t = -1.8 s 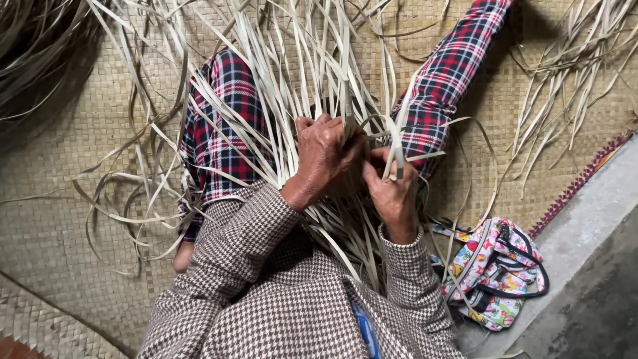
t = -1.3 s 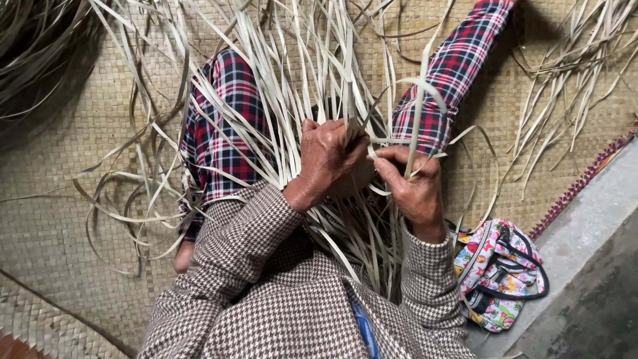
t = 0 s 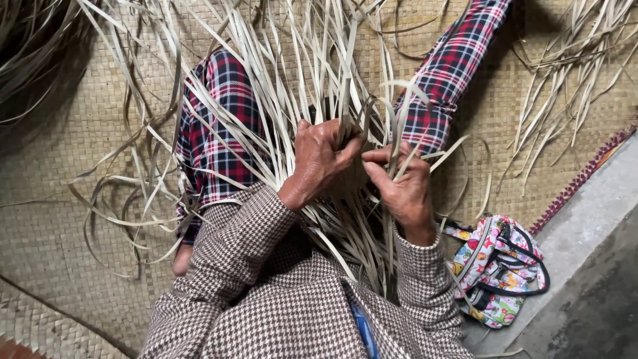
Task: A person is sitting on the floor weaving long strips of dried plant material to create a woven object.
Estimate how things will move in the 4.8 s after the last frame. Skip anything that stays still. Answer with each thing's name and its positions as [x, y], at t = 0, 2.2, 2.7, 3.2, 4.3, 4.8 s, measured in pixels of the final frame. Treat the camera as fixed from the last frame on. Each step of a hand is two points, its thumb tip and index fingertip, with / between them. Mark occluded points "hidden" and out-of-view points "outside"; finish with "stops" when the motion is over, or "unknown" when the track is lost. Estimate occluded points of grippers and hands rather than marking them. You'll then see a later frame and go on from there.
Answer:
partly woven straw piece with long loose strands: [344, 175] [353, 165] [364, 162] [365, 163] [364, 170] [362, 183]
right hand: [368, 167]/[368, 159] [354, 193]/[364, 161] [351, 199]/[361, 171] [353, 206]/[355, 181] [389, 242]/[404, 229] unknown

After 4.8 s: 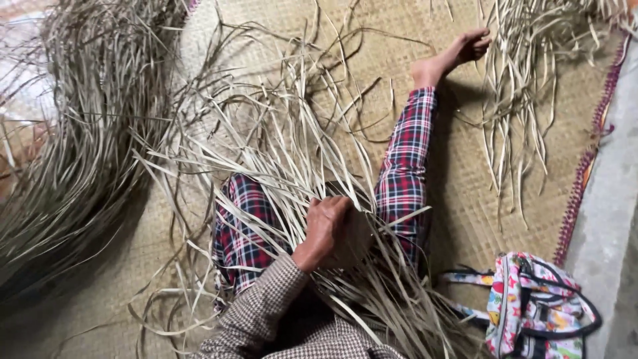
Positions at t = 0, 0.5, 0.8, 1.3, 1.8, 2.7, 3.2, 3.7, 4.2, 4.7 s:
partly woven straw piece with long loose strands: [351, 234] [338, 233] [342, 202] [357, 199] [352, 200] [348, 195] [344, 194] [349, 197] stops
left hand: [348, 213]/[349, 212] [326, 206]/[326, 195] [319, 179]/[321, 182] [348, 180]/[341, 185] [339, 183]/[335, 195] [337, 137]/[330, 151] outside/[317, 14] [266, 11]/[250, 9] [314, 164]/[309, 164] [342, 183]/[328, 192]

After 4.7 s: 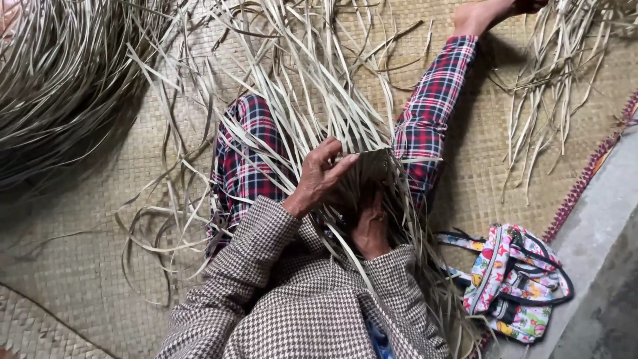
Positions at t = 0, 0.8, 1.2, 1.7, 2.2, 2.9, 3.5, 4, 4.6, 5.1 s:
long dried leaf strip: hidden hidden hidden [216, 202] [220, 203] [361, 222] [352, 207] [400, 194] [456, 195] [416, 227]
left hand: [357, 158]/[340, 166] [350, 153]/[340, 167] [283, 158]/[286, 149] [213, 203]/[210, 204] [212, 197]/[210, 196] [339, 223]/[339, 221] [338, 203]/[339, 203] [235, 172]/[232, 173] [187, 171]/[191, 161] [234, 230]/[242, 198]
right hand: [359, 225]/[363, 199] [347, 209]/[372, 182] [346, 218]/[374, 182] [357, 224]/[354, 202] [344, 230]/[340, 208] [391, 217]/[374, 214] [373, 212]/[356, 201] [519, 216]/[502, 211] [594, 240]/[592, 231] [479, 192]/[472, 205]

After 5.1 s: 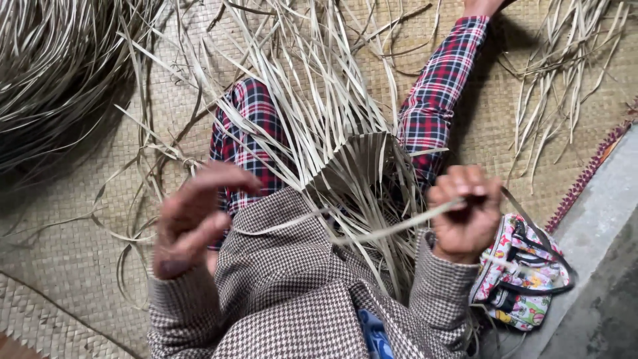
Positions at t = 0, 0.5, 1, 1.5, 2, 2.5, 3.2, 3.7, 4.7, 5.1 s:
long dried leaf strip: [424, 216] [402, 192] [361, 241] [335, 215] [357, 184] [371, 172] [364, 143] [355, 106] [355, 151] [338, 149]
left hand: [239, 216]/[247, 183] [355, 236]/[365, 254] [343, 220]/[351, 225] [299, 160]/[306, 172] [225, 102]/[230, 102] [207, 94]/[214, 92] [196, 77]/[193, 81] [277, 111]/[298, 158] [298, 140]/[299, 146] [129, 70]/[130, 83]
right hand: [491, 182]/[483, 195] [377, 204]/[352, 193] [335, 278]/[360, 283] [346, 248]/[355, 258] [454, 232]/[449, 227] [482, 223]/[484, 222] [448, 200]/[452, 193] [404, 154]/[407, 152] [395, 152]/[397, 157] [370, 146]/[375, 150]

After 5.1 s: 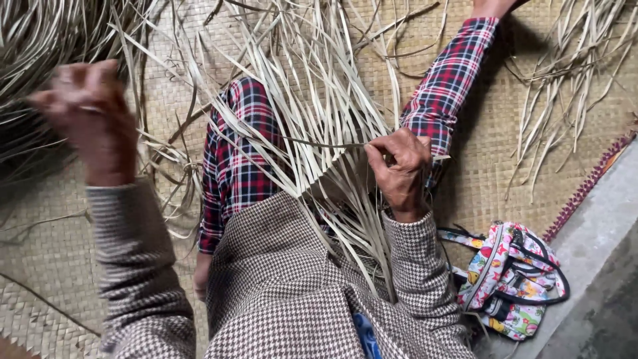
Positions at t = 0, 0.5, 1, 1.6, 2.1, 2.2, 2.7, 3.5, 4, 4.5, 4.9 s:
partly woven straw piece with long loose strands: [344, 174] [349, 175] [350, 176] [348, 174] [345, 177] [344, 177] [336, 181] [337, 186] [338, 183] [340, 182] [332, 186]
long dried leaf strip: [334, 146] [358, 144] [355, 146] [401, 136] [447, 140] [444, 129] [415, 142] [414, 143] [421, 141] [408, 143] [409, 142]
left hand: [114, 59]/[117, 72] [350, 153]/[355, 137] [351, 152]/[349, 154] [339, 148]/[338, 150] [336, 149]/[334, 152] [336, 150]/[332, 151] [337, 151]/[337, 154] [339, 157]/[341, 161] [338, 158]/[333, 163] [338, 157]/[331, 165] [334, 156]/[337, 161]
right hand: [367, 142]/[372, 147] [361, 144]/[366, 146] [357, 143]/[363, 146] [465, 119]/[469, 123] [627, 140]/[629, 146] [621, 145]/[610, 162] [348, 180]/[343, 175] [353, 161]/[347, 158] [365, 152]/[358, 143] unknown

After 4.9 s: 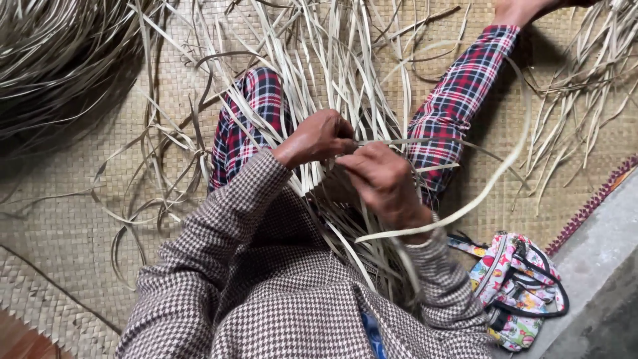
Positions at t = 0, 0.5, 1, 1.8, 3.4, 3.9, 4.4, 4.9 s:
partly woven straw piece with long loose strands: [347, 177] [346, 173] [353, 178] [358, 179] [369, 180] stops
long dried leaf strip: [429, 140] [427, 137] [423, 137] [423, 149] [412, 162] [424, 157] [425, 152] [425, 152]
left hand: [350, 147]/[352, 153] [362, 136]/[362, 145] [358, 144]/[357, 149] [365, 151]/[369, 153] [368, 153]/[362, 154] stops
right hand: [347, 165]/[341, 163] [352, 168]/[354, 173] [515, 234]/[518, 232] [414, 170]/[411, 166] [421, 143]/[417, 138] [501, 146]/[499, 148] [403, 188]/[415, 194] [372, 238]/[370, 237]

